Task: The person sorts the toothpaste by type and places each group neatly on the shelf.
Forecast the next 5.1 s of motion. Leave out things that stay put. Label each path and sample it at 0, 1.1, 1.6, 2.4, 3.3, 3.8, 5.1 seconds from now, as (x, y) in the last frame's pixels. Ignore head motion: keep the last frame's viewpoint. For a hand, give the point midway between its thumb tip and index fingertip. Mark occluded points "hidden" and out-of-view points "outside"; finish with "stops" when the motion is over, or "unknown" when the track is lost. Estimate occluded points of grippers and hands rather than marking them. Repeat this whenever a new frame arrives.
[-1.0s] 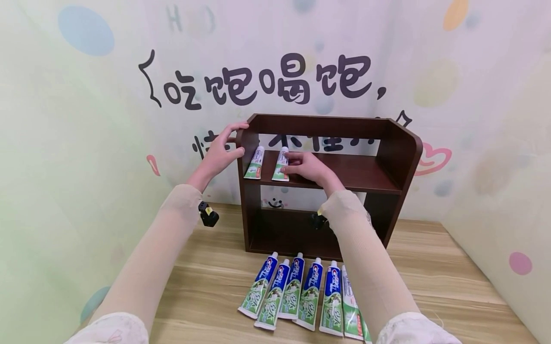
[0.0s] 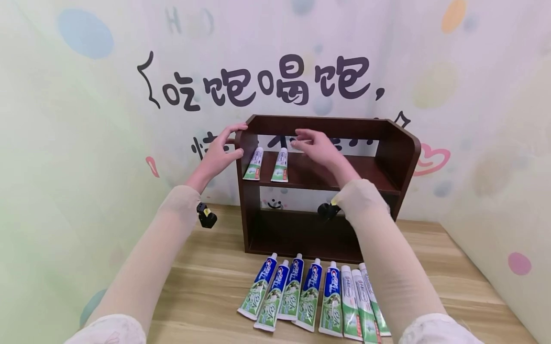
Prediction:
right hand: (292, 138) (322, 121) (336, 143) (351, 192) (359, 238) (362, 253) (368, 279)

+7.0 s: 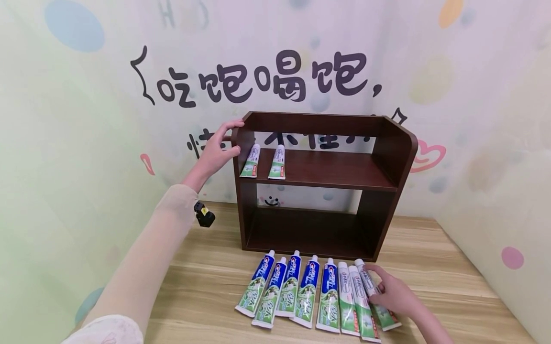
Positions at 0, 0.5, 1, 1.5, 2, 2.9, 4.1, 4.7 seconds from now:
white and green toothpaste tube: (377, 294) (378, 293) (375, 293) (375, 295) (375, 281) (371, 261) (354, 219) (344, 181)
right hand: (364, 282) (366, 280) (366, 279) (366, 279) (367, 265) (364, 244) (349, 204) (341, 168)

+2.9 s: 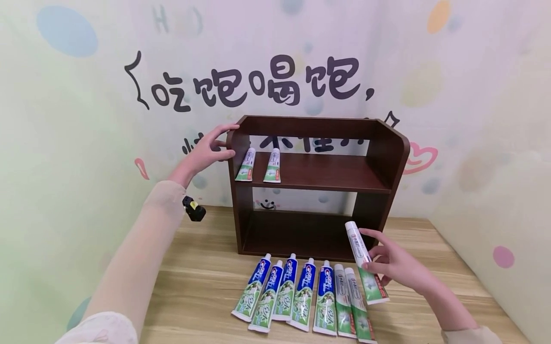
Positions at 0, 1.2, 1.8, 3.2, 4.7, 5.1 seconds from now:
white and green toothpaste tube: (366, 263) (348, 221) (339, 184) (320, 142) (308, 156) (307, 159)
right hand: (359, 246) (344, 206) (335, 171) (321, 133) (309, 146) (304, 151)

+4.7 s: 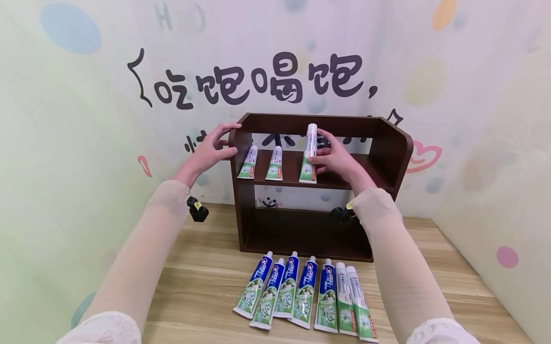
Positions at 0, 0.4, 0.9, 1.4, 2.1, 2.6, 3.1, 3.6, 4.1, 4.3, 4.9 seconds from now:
white and green toothpaste tube: (310, 154) (309, 157) (309, 161) stops
right hand: (311, 144) (307, 149) (307, 155) (305, 159) (305, 160) (305, 161) (304, 161) (308, 156) (315, 148) (317, 148) (326, 160)

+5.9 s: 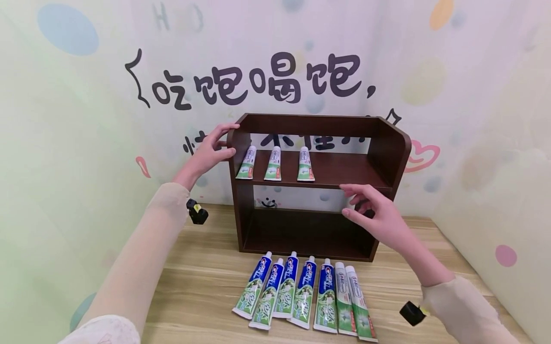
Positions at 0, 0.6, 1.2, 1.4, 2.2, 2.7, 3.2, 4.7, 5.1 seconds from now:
right hand: (342, 199) (346, 225) (349, 248) (350, 251) (349, 265) (350, 272) (352, 280) (348, 286) (349, 286)

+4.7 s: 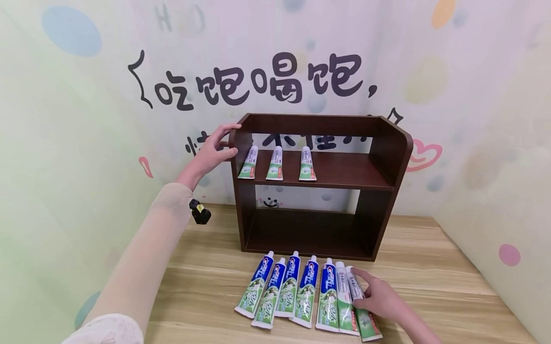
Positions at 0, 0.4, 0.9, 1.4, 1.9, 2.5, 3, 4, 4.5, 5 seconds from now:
white and green toothpaste tube: (362, 303) (362, 303) (363, 302) (364, 298) (362, 288) (362, 271) (364, 253) (364, 211) (363, 188) (359, 167)
right hand: (350, 285) (351, 285) (352, 285) (354, 281) (354, 270) (354, 253) (358, 236) (359, 195) (359, 172) (357, 154)

